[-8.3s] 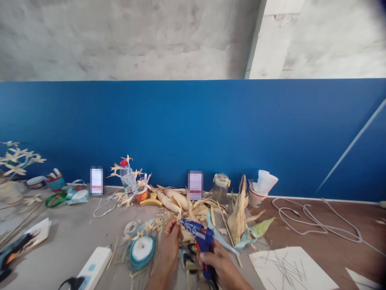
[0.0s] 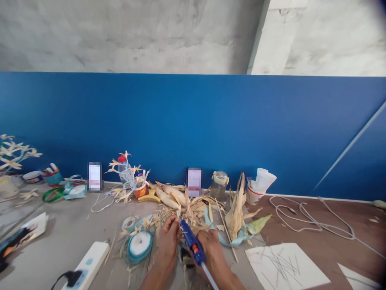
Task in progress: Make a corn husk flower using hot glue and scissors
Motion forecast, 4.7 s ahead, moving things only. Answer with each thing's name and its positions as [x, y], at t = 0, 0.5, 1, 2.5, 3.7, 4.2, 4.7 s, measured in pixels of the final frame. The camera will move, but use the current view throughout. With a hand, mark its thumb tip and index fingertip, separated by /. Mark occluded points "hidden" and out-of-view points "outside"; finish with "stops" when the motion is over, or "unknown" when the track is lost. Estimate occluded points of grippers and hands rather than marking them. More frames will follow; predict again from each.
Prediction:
blue hot glue gun: [193, 242] [192, 242] [204, 230] [206, 229] [206, 231] [208, 231] [218, 227]
right hand: [194, 245]/[195, 249] [193, 247]/[194, 250] [197, 232]/[198, 247] [202, 225]/[200, 243] [196, 233]/[200, 242] [196, 232]/[201, 241] [207, 228]/[208, 238]

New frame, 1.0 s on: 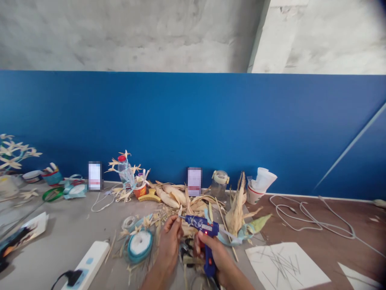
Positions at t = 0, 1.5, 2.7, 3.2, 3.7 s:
blue hot glue gun: [204, 230] [206, 229] [206, 230] [208, 230] [218, 227]
right hand: [198, 231]/[199, 247] [202, 224]/[200, 242] [197, 232]/[200, 241] [197, 231]/[201, 240] [208, 227]/[208, 237]

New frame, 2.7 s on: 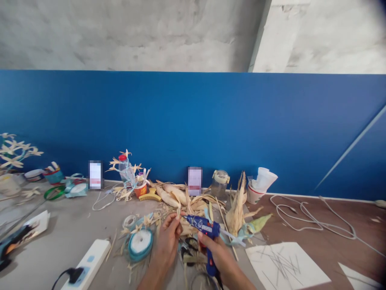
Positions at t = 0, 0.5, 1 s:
blue hot glue gun: [206, 230] [208, 229] [218, 226]
right hand: [197, 231]/[200, 241] [197, 231]/[201, 239] [208, 227]/[208, 237]

